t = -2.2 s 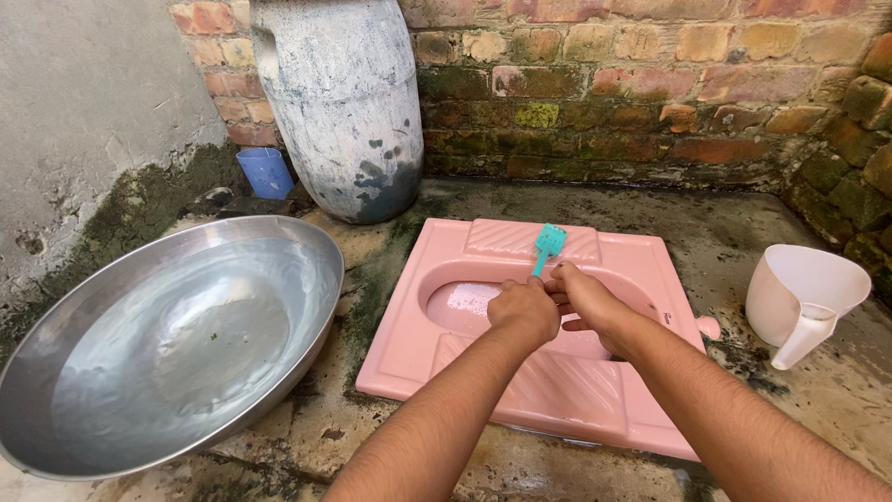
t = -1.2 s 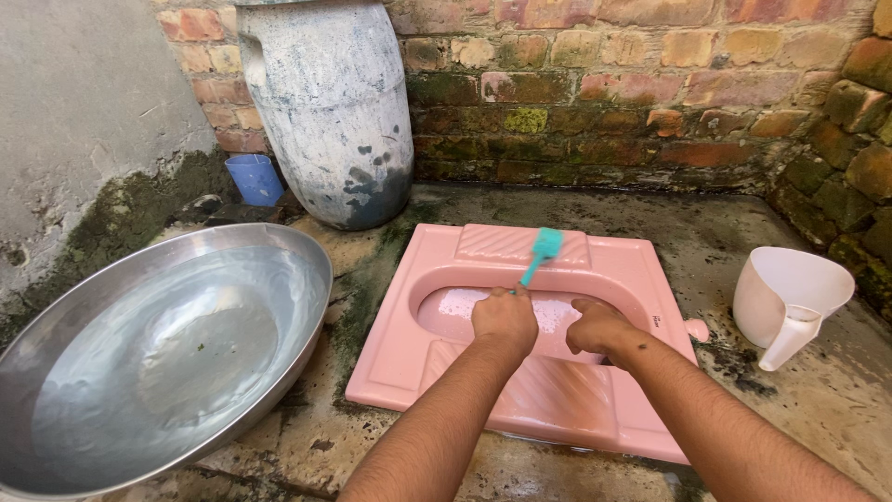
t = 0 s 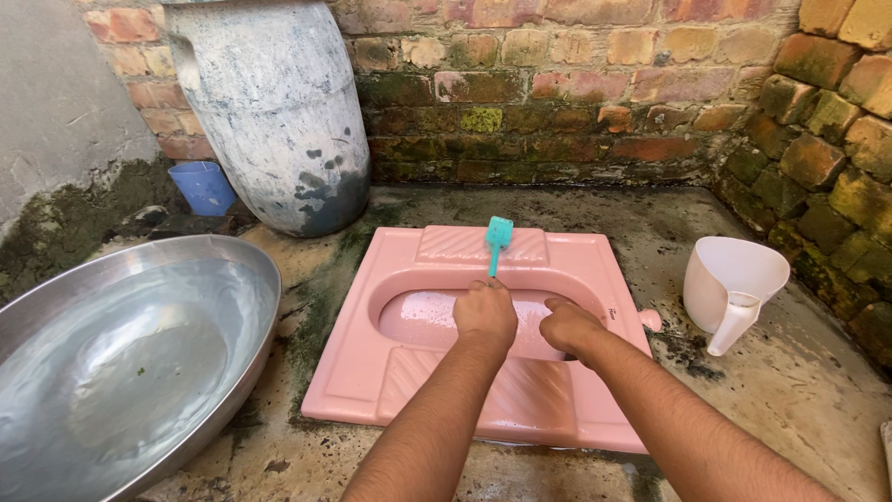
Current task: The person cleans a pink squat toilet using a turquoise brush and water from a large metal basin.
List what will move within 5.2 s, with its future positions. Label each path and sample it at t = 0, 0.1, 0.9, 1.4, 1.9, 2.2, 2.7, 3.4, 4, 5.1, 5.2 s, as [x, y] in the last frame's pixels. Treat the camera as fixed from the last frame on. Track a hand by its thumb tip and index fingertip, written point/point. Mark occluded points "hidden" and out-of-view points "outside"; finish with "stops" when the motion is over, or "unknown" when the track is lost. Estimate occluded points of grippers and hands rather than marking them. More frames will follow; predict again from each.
turquoise toilet brush: [496, 251] [538, 260] [499, 251] [474, 255] [425, 263] [404, 266] [392, 267] [376, 262] [490, 262] [581, 271] [582, 269]
left hand: [501, 304]/[491, 283] [514, 313]/[515, 290] [488, 302]/[482, 283] [466, 309]/[459, 291] [432, 321]/[422, 294] [411, 334]/[398, 302] [395, 320]/[384, 301] [386, 302]/[377, 303] [492, 284]/[494, 303] [548, 318]/[545, 299] [542, 319]/[537, 298]
right hand: [555, 332]/[553, 302] [555, 327]/[551, 296] [550, 324]/[546, 297] [536, 328]/[534, 299] [502, 321]/[501, 296] [446, 321]/[448, 299] [421, 327]/[420, 307] [449, 332]/[450, 314] [506, 280]/[492, 301] [603, 320]/[609, 299] [607, 316]/[611, 296]

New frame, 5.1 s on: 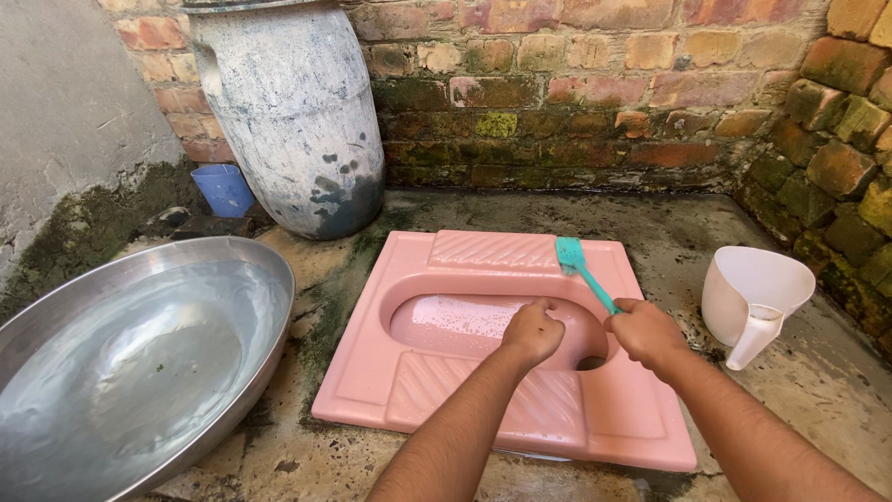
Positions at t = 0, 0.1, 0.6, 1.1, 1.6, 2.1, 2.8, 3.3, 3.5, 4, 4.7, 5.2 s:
turquoise toilet brush: [588, 278] [589, 276] [579, 256] [576, 262] [615, 275] [603, 285] [538, 342] [472, 344] [495, 315] [473, 343] [474, 353] [494, 328]
left hand: [554, 324]/[552, 305] [549, 326]/[543, 304] [548, 319]/[542, 304] [538, 314]/[532, 301] [540, 311]/[533, 297] [535, 314]/[533, 299] [485, 321]/[483, 304] [467, 324]/[459, 314] [462, 329]/[454, 322] [452, 329]/[444, 320] [425, 320]/[425, 321] [423, 321]/[424, 323]
right hand: [611, 327]/[617, 306] [614, 323]/[619, 303] [607, 302]/[608, 293] [587, 303]/[595, 306] [594, 317]/[604, 319] [594, 330]/[602, 330] [577, 364]/[567, 335] [502, 366]/[497, 345] [547, 338]/[540, 325] [528, 362]/[518, 342] [537, 360]/[522, 354] [553, 352]/[539, 343]

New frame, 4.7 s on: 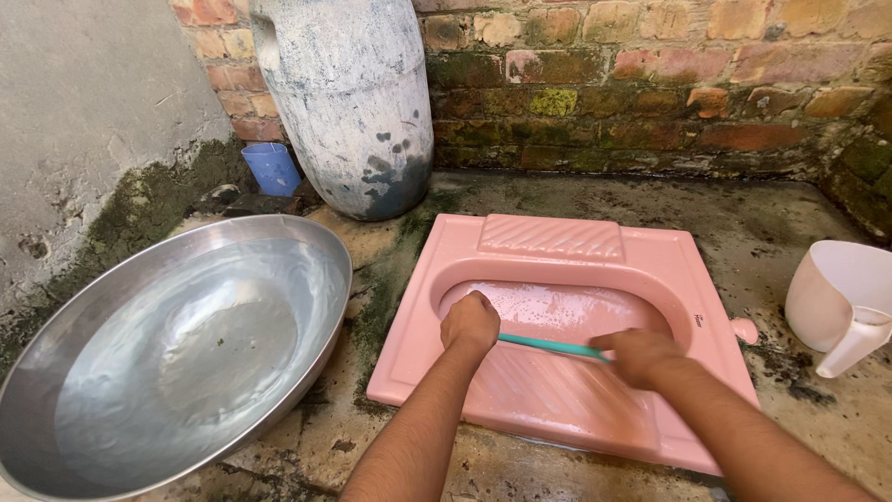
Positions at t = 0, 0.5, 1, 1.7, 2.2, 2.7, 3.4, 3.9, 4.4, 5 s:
turquoise toilet brush: [535, 343] [559, 317] [565, 338] [625, 353] [654, 366] [577, 355] [583, 351] [577, 353] [564, 331] [566, 354]
left hand: [486, 306]/[485, 306] [485, 307]/[484, 309] [490, 313]/[490, 309] [510, 315]/[506, 309] [592, 318]/[573, 329] [599, 305]/[582, 350] [598, 367]/[555, 358] [552, 353]/[545, 350] [549, 357]/[543, 354] [534, 358]/[526, 355]
right hand: [607, 355]/[588, 346] [626, 346]/[608, 336] [647, 352]/[626, 350] [709, 363]/[706, 366] [656, 349]/[681, 360] [592, 337]/[580, 362] [597, 381]/[574, 352] [607, 373]/[597, 352] stops

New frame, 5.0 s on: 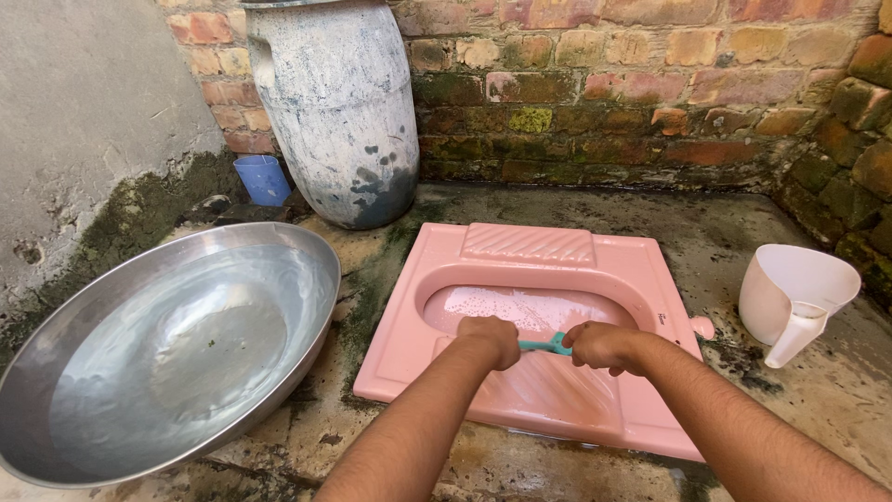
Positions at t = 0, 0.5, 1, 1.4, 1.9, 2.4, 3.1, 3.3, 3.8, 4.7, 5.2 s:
turquoise toilet brush: [537, 346] [544, 338] [559, 341] [587, 319] [628, 286] [636, 271] [638, 264] [655, 259] [632, 269] [670, 279] [706, 304]
left hand: [507, 349]/[502, 348] [517, 357]/[515, 354] [551, 328]/[549, 347] [588, 292]/[579, 312] [616, 293]/[624, 300] [620, 285]/[626, 294] [640, 372]/[639, 339] [657, 370]/[647, 319] [645, 374]/[653, 297] [719, 371]/[692, 293] [730, 356]/[717, 309]
right hand: [577, 362]/[566, 345] [576, 364]/[562, 345] [559, 352]/[554, 338] [589, 325]/[583, 320] [611, 286]/[607, 310] [641, 313]/[653, 294] [651, 326]/[671, 308] [651, 320]/[667, 309] [652, 337]/[662, 331] [680, 314]/[675, 308] [709, 322]/[728, 289]

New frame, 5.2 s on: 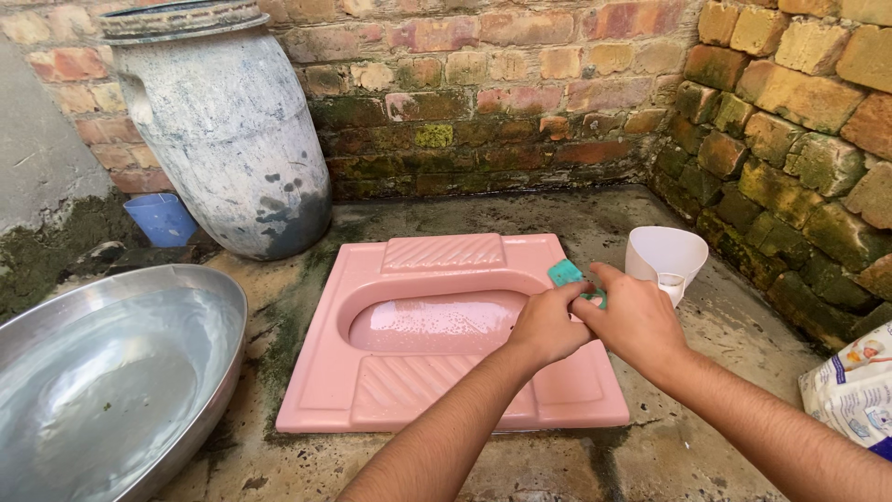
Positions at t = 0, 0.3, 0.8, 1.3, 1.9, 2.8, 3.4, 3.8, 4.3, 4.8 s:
turquoise toilet brush: [578, 286] [579, 292] [563, 289] [546, 264] [522, 270] [528, 280] [540, 287] [544, 298] [526, 334] [532, 334]
left hand: [600, 329]/[589, 289] [590, 326]/[595, 293] [568, 340]/[566, 297] [529, 320]/[527, 296] [498, 318]/[510, 291] [501, 328]/[509, 291] [522, 279]/[539, 305] [542, 279]/[552, 313] [526, 305]/[530, 340] [531, 344]/[510, 371]
right hand: [580, 302]/[595, 271] [579, 311]/[591, 269] [551, 318]/[553, 282] [536, 310]/[543, 299] [523, 309]/[528, 297] [516, 333]/[527, 321] [502, 335]/[525, 341] [508, 357]/[539, 341] [529, 347]/[522, 335] [523, 372]/[515, 340]

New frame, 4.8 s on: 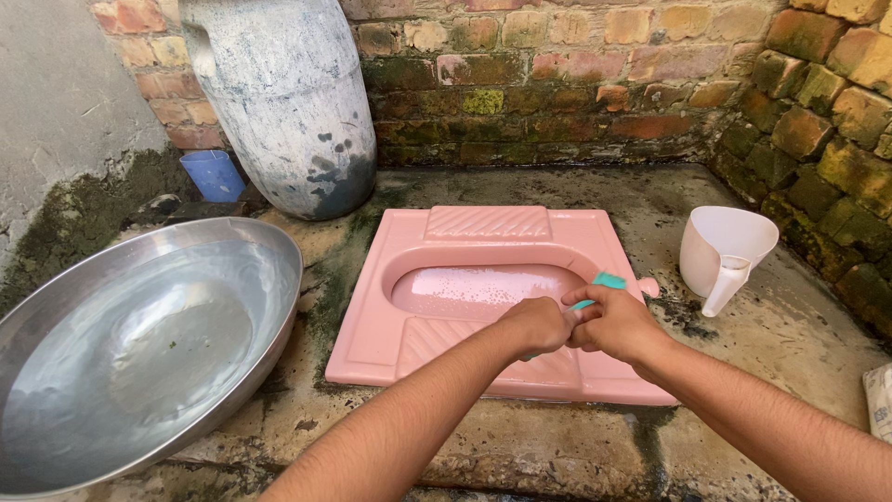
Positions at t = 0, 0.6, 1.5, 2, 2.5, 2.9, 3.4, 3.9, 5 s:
turquoise toilet brush: [584, 303] [558, 324] [530, 316] [525, 334] [534, 329] [542, 349] [516, 307] [548, 348] [565, 290]
left hand: [583, 312]/[557, 338] [508, 338]/[514, 327] [490, 325]/[483, 318] [490, 334]/[481, 327] [494, 333]/[484, 329] [472, 332]/[471, 324] [474, 320]/[468, 311] [477, 338]/[474, 330] [529, 323]/[520, 315]
right hand: [573, 338]/[565, 307] [574, 344]/[551, 321] [552, 349]/[541, 336] [552, 347]/[541, 333] [561, 331]/[536, 313] [558, 333]/[538, 316] [556, 334]/[538, 316] [560, 338]/[541, 317] [552, 332]/[556, 319]

